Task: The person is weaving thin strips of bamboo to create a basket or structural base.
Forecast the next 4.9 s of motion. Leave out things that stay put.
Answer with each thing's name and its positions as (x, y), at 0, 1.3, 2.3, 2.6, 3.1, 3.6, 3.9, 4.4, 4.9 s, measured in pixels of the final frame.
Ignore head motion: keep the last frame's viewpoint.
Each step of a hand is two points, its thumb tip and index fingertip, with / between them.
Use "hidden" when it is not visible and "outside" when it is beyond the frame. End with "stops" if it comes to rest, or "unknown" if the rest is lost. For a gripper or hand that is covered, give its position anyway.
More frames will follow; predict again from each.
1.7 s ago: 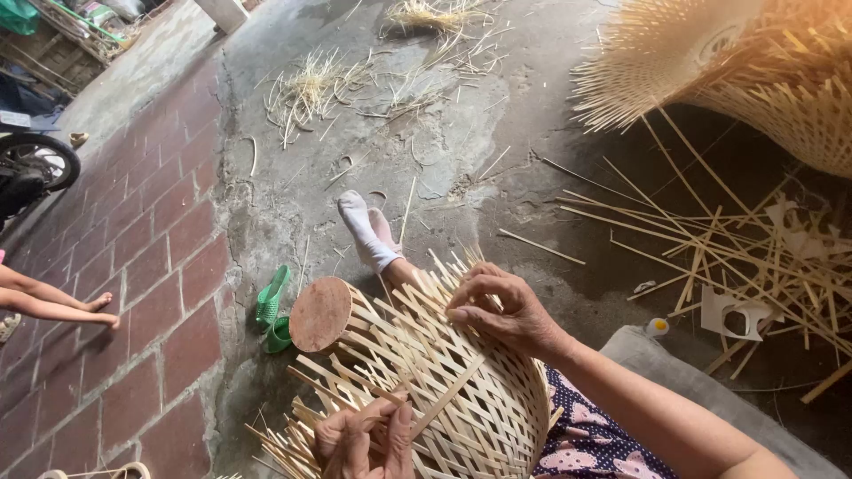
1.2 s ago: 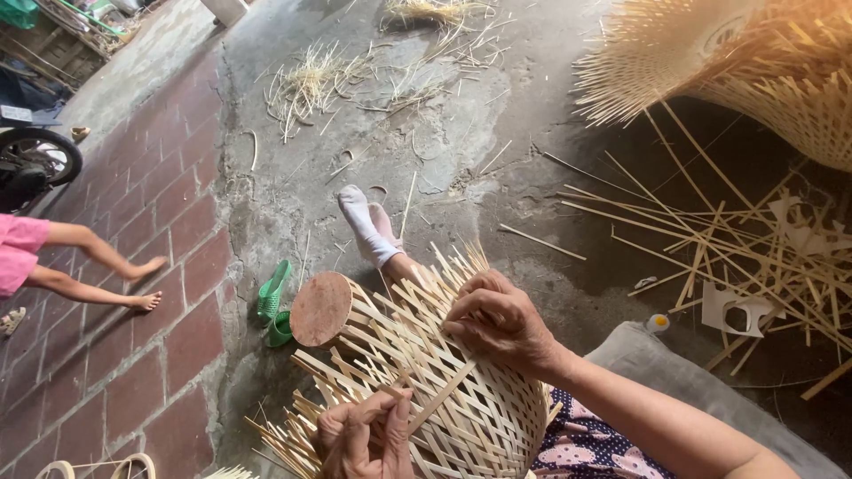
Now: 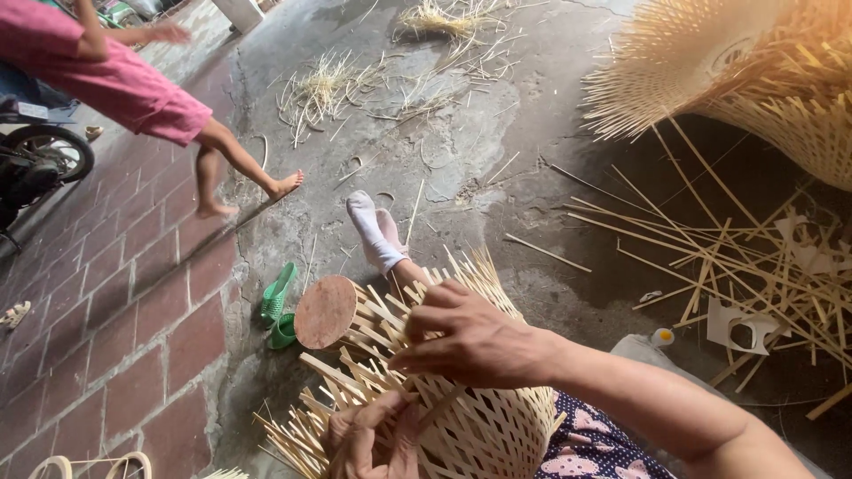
unfinished woven bamboo basket: (439, 397) (432, 399) (419, 399) (416, 402) (415, 408) (405, 418) (406, 419) (403, 421) (397, 413)
left hand: (407, 410)/(391, 392) (394, 411)/(367, 395) (391, 397)/(375, 393) (400, 430)/(359, 424) (386, 444)/(359, 435) (382, 415)/(362, 408) (384, 425)/(372, 428) (387, 425)/(347, 417) (361, 454)/(334, 453)
right hand: (412, 370)/(395, 362) (400, 388)/(391, 369) (378, 377)/(376, 354) (379, 380)/(366, 366) (374, 379)/(355, 355) (373, 390)/(356, 366) (379, 400)/(345, 338) (371, 385)/(351, 349) (416, 456)/(411, 440)

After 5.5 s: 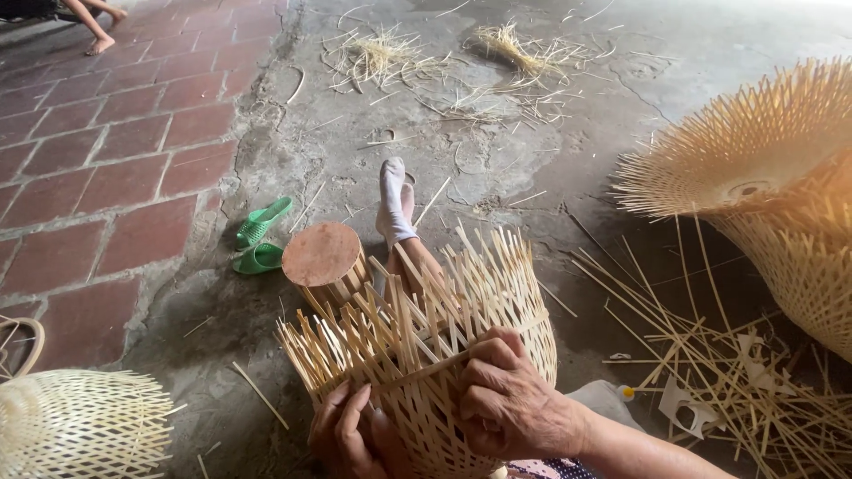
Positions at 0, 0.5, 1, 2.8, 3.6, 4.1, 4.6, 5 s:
unfinished woven bamboo basket: (429, 366) (431, 369) (431, 367) (442, 381) (446, 381) (441, 375) (468, 374) (489, 368)
left hand: (379, 403)/(363, 388) (401, 414)/(387, 396) (400, 409)/(384, 399) unknown
right hand: (466, 419)/(467, 409) (471, 376)/(466, 356) (469, 375)/(470, 354) (541, 370)/(553, 256) (555, 337)/(565, 246) (547, 338)/(553, 259) (557, 357)/(562, 263) (536, 337)/(534, 329)

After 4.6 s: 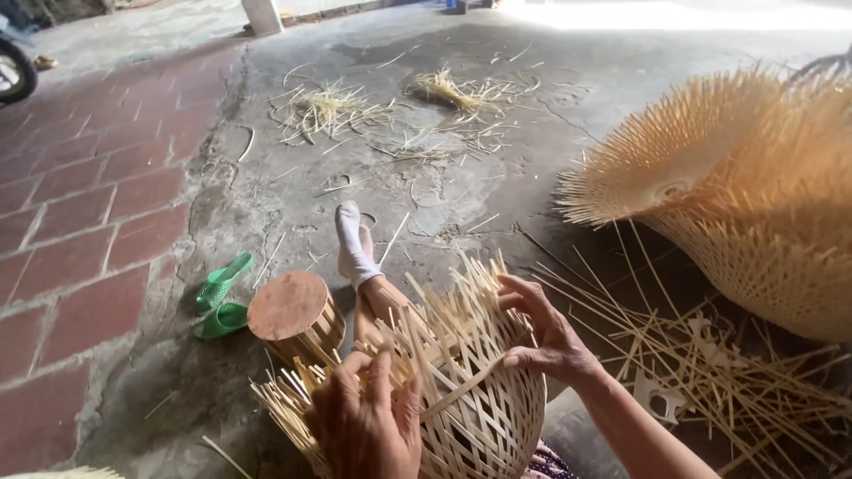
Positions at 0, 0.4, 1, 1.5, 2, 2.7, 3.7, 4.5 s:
unfinished woven bamboo basket: (433, 397) (450, 387) (448, 395) (456, 392) (460, 390) (436, 399) (445, 403) (459, 392)
left hand: (411, 419)/(379, 392) (439, 383)/(411, 362) (419, 401)/(406, 396) (439, 408)/(421, 399) (432, 401)/(422, 400) outside/(391, 457) (429, 446)/(393, 414) (438, 387)/(416, 372)
right hand: (512, 365)/(504, 277) (489, 349)/(486, 342) (436, 388)/(423, 373) (425, 385)/(429, 380) (444, 381)/(433, 370) (432, 379)/(432, 363) (448, 344)/(432, 332) (438, 370)/(423, 344)

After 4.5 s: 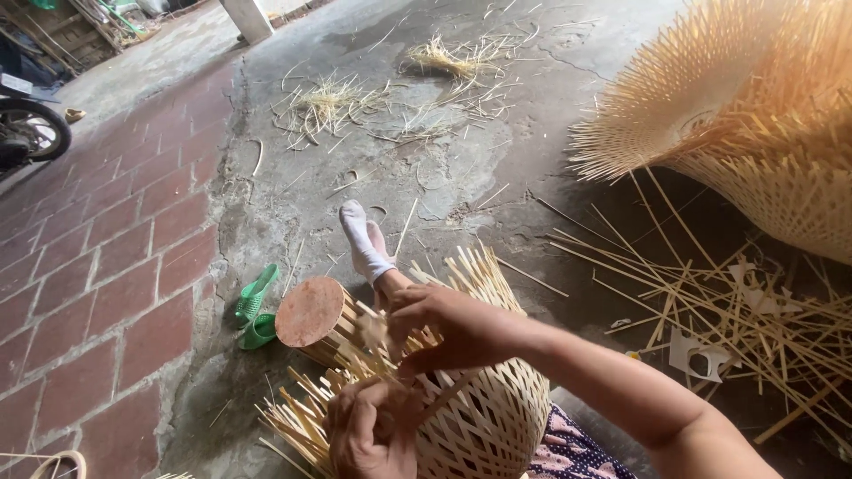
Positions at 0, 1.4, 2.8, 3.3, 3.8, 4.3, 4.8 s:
left hand: (417, 387)/(391, 376) (402, 398)/(380, 384) (403, 405)/(364, 390) (403, 400)/(369, 389) (399, 403)/(390, 396) (392, 388)/(348, 382) (384, 403)/(366, 387)
right hand: (405, 374)/(392, 349) (406, 394)/(400, 374) (404, 395)/(411, 379) (408, 402)/(406, 386) (399, 388)/(399, 365) (397, 390)/(390, 373) (398, 367)/(398, 351)

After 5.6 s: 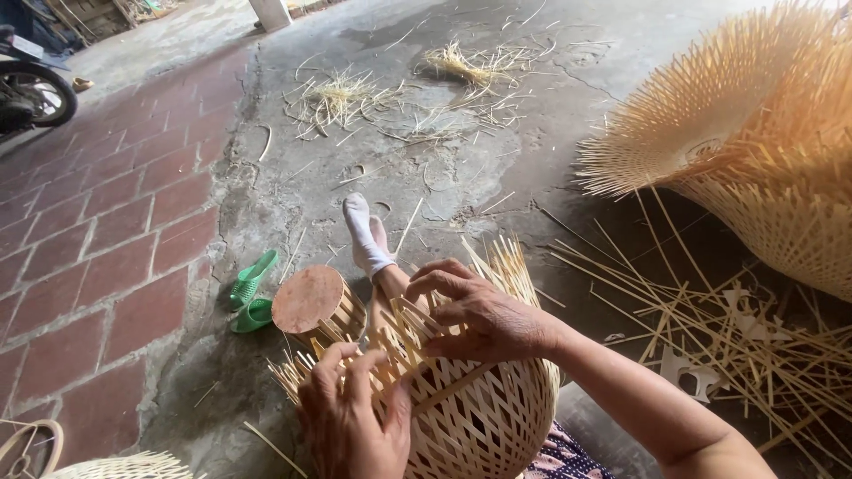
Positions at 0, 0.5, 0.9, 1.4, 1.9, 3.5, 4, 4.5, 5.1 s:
left hand: (403, 386)/(372, 358) (404, 374)/(370, 366) (400, 394)/(379, 382) (403, 387)/(374, 363) (396, 373)/(384, 357) unknown
right hand: (425, 361)/(432, 346) (418, 366)/(420, 350) (415, 364)/(419, 348) (412, 366)/(411, 348) (410, 366)/(407, 351) (515, 291)/(538, 225) (538, 298)/(513, 307) (489, 287)/(482, 280) (424, 358)/(412, 337)

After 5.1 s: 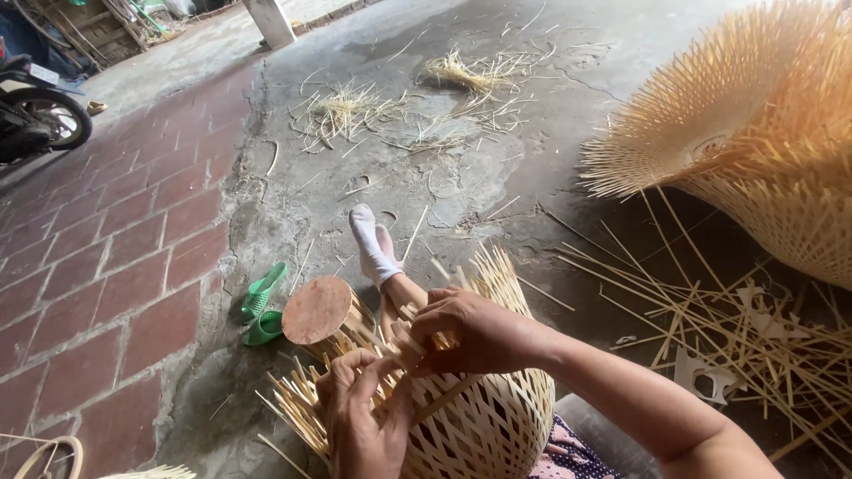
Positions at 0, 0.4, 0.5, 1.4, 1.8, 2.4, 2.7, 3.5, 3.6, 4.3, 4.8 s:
unfinished woven bamboo basket: (437, 391) (436, 389) (436, 389) (433, 388) (430, 391) (430, 393) (431, 393) (418, 398) (416, 398) (419, 394) (428, 389)
left hand: (414, 381)/(403, 367) (409, 395)/(392, 389) (410, 391)/(390, 383) (392, 404)/(360, 383) (441, 430)/(402, 396) (454, 426)/(420, 390) (455, 427)/(410, 393) (441, 453)/(392, 421) (451, 465)/(387, 411) (440, 436)/(369, 383) (432, 444)/(367, 393)
right hand: (419, 370)/(408, 349) (419, 373)/(420, 360) (419, 372)/(422, 360) (418, 366)/(411, 349) (419, 371)/(411, 350) (408, 353)/(382, 316) (406, 361)/(415, 352) (407, 360)/(400, 343) (407, 363)/(399, 344) (447, 368)/(432, 309) (508, 395)/(485, 286)

